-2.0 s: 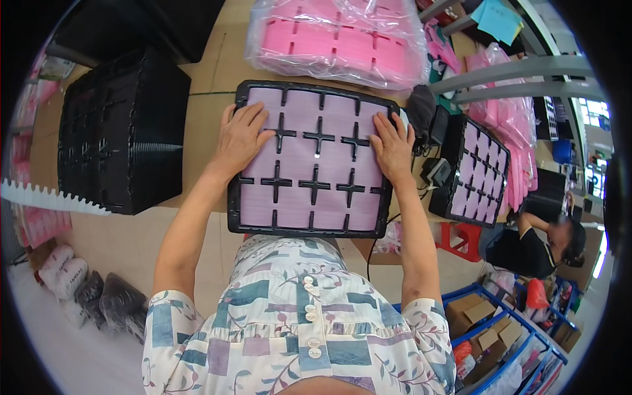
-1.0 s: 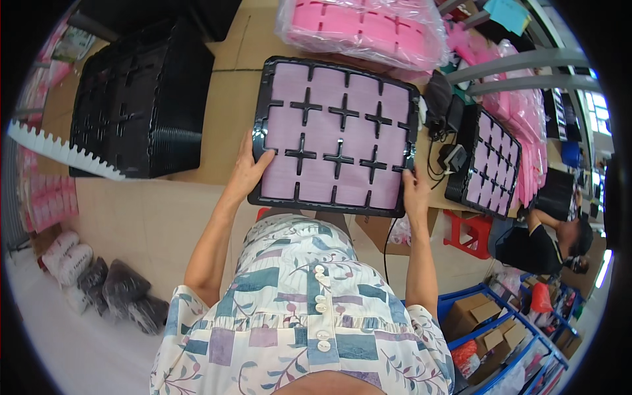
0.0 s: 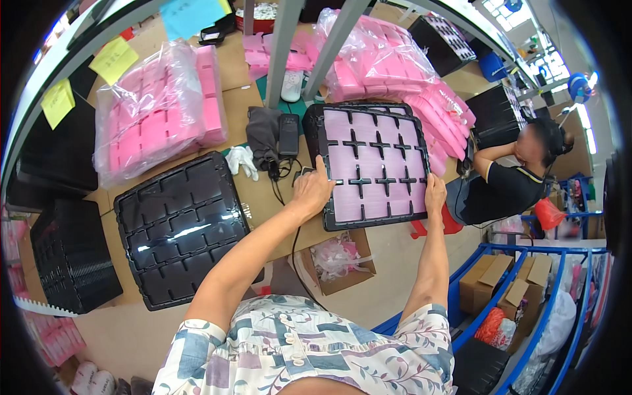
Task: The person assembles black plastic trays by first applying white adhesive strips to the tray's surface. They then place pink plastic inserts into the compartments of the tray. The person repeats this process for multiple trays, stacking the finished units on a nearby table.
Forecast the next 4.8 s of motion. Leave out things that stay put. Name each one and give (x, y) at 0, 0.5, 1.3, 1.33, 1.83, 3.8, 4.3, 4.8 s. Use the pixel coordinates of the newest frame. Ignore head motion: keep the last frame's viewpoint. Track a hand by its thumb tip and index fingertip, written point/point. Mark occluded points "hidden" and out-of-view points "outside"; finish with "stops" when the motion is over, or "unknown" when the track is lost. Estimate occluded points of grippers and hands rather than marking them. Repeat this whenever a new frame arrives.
black tray with pink insert: (375, 165) (369, 160) stops
long white adhesive tab strip: (44, 309) (44, 309) (44, 309) (44, 309) (44, 309) (62, 302) (66, 292) (70, 291)
left hand: (331, 183)/(314, 155) (334, 185)/(316, 161) (339, 151)/(336, 133) (339, 156)/(338, 137) (343, 227)/(343, 213) (101, 280)/(105, 277) (120, 290)/(121, 288) (107, 282)/(111, 279)
right hand: (430, 174)/(430, 174) (422, 160)/(426, 157) (410, 135)/(407, 130) (416, 139)/(412, 133) (418, 191)/(422, 184) (133, 290)/(126, 280) (132, 294)/(133, 293) (141, 298)/(140, 297)

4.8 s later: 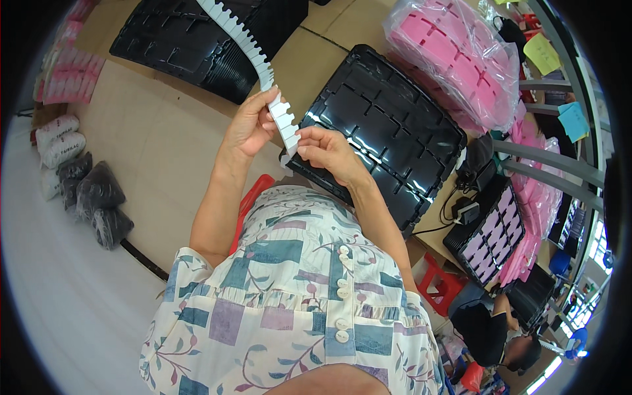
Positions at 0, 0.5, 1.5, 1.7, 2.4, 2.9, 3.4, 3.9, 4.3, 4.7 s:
long white adhesive tab strip: (251, 49) (265, 51) (256, 72) (258, 76) (258, 76) (255, 78) (266, 63) (244, 56) (252, 44) (247, 45)
small white adhesive tab: hidden hidden (312, 152) (312, 152) (330, 150) (344, 149) hidden hidden hidden hidden
small white adhesive tab: hidden hidden hidden hidden hidden hidden hidden (315, 137) (371, 75) (370, 72)
left hand: (273, 88)/(279, 92) (302, 122)/(302, 123) (292, 142)/(292, 140) (297, 142)/(297, 140) (299, 141)/(299, 141) (297, 138)/(303, 138) (305, 134)/(308, 131) (299, 125)/(304, 124) (305, 134)/(310, 135) (303, 136)/(308, 136)
right hand: (300, 146)/(293, 142) (309, 135)/(310, 132) (318, 150)/(323, 149) (316, 151)/(323, 149) (321, 148)/(322, 150) (346, 144)/(346, 145) (315, 141)/(317, 142) (323, 137)/(327, 137) (378, 74)/(380, 74) (375, 69)/(380, 69)

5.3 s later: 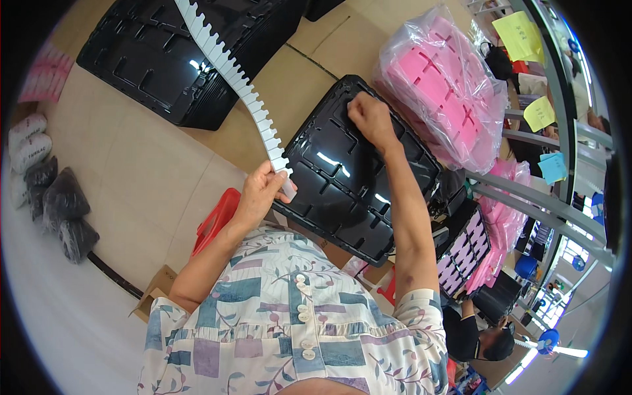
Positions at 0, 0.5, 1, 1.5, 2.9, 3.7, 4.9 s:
long white adhesive tab strip: (232, 73) (240, 69) (253, 65) (222, 67) (244, 62) (211, 73) (235, 82)
small white adhesive tab: hidden hidden hidden (321, 190) (425, 172) hidden hidden
left hand: (284, 172)/(289, 171) (297, 169)/(298, 163) (302, 167)/(301, 161) (293, 163)/(296, 163) (298, 183)/(300, 181) (273, 174)/(276, 168) (312, 182)/(310, 184)
right hand: (352, 106)/(357, 101) (329, 158)/(322, 160) (308, 172)/(311, 172) (331, 188)/(333, 189) (431, 175)/(431, 176) (368, 179)/(354, 190) (320, 198)/(323, 196)

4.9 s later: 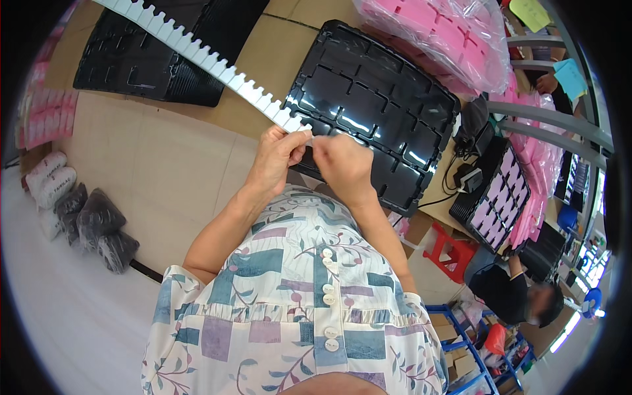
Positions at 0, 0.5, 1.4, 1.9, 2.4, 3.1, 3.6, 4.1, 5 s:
long white adhesive tab strip: (202, 57) (243, 48) (214, 56) (209, 60) (155, 85) (216, 58) (209, 54) (209, 58) (214, 59)
small white adhesive tab: hidden (395, 178) (383, 166) (405, 194) (422, 219) (377, 163) (381, 160) (383, 164) (386, 169)
left hand: (307, 133)/(306, 136) (282, 177)/(284, 178) (285, 147)/(286, 147) (285, 151)/(285, 151) (213, 152)/(213, 147) (276, 149)/(279, 143) (274, 149)/(277, 143) (275, 151)/(279, 146) (280, 151)/(284, 147)
right hand: (318, 148)/(319, 145) (400, 175)/(400, 176) (393, 164)/(395, 163) (390, 173)/(393, 173) (426, 217)/(426, 220) (385, 164)/(386, 160) (385, 164)/(388, 158) (386, 165)/(394, 160) (399, 170)/(401, 171)

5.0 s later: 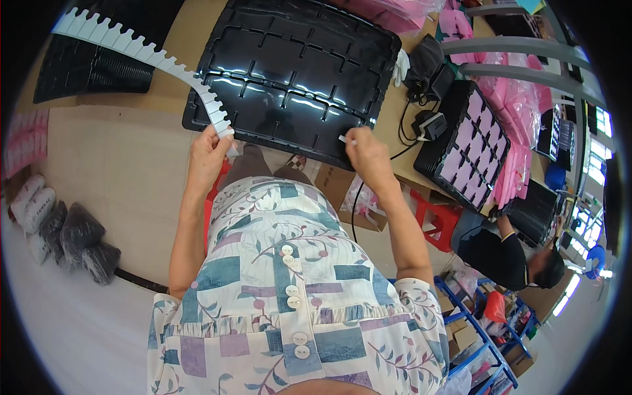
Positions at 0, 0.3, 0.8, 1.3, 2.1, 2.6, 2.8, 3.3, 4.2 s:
long white adhesive tab strip: (148, 55) (133, 64) (71, 86) stops
small white adhesive tab: (343, 139) (341, 139) (330, 135) (329, 134) (332, 138) (386, 181) hidden hidden hidden
left hand: (229, 135)/(232, 131) (214, 140)/(218, 137) (264, 143)/(263, 133) (314, 159)/(322, 149) (316, 163)/(322, 151) (310, 159)/(315, 147) (305, 150)/(312, 139) outside (317, 2)/outside
right hand: (354, 137)/(356, 137) (396, 162)/(393, 165) (337, 135)/(340, 132) (336, 131)/(340, 129) (338, 138)/(342, 139) (389, 179)/(390, 179) (390, 204)/(394, 200) (389, 146)/(386, 152) outside

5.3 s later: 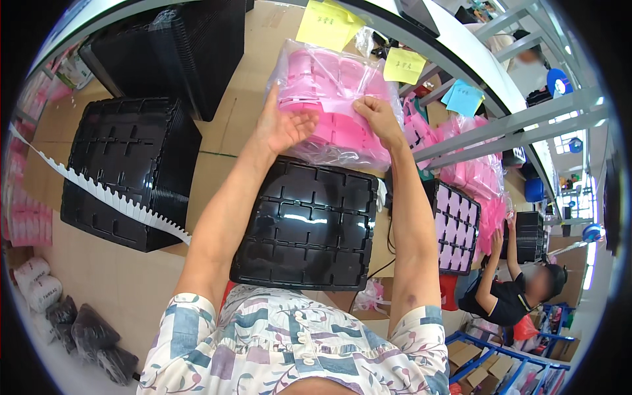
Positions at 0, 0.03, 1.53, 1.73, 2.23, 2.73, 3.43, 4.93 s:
pink slotted insert sheet: (331, 91) (330, 90) (302, 193) (298, 218) (295, 220) (294, 222) (290, 220) (286, 220)
left hand: (297, 94)/(313, 108) (296, 91)/(310, 105) (244, 227)/(251, 217) (245, 248)/(243, 244) (239, 251)/(232, 252) (234, 250)/(226, 237) (230, 249)/(226, 242) (245, 275)/(241, 255)
right hand: (354, 104)/(352, 110) (353, 106)/(352, 111) (355, 222)/(352, 218) (349, 244)/(345, 246) (345, 261)/(350, 249) (348, 263)/(357, 252) (342, 260)/(348, 255) (327, 277)/(331, 266)

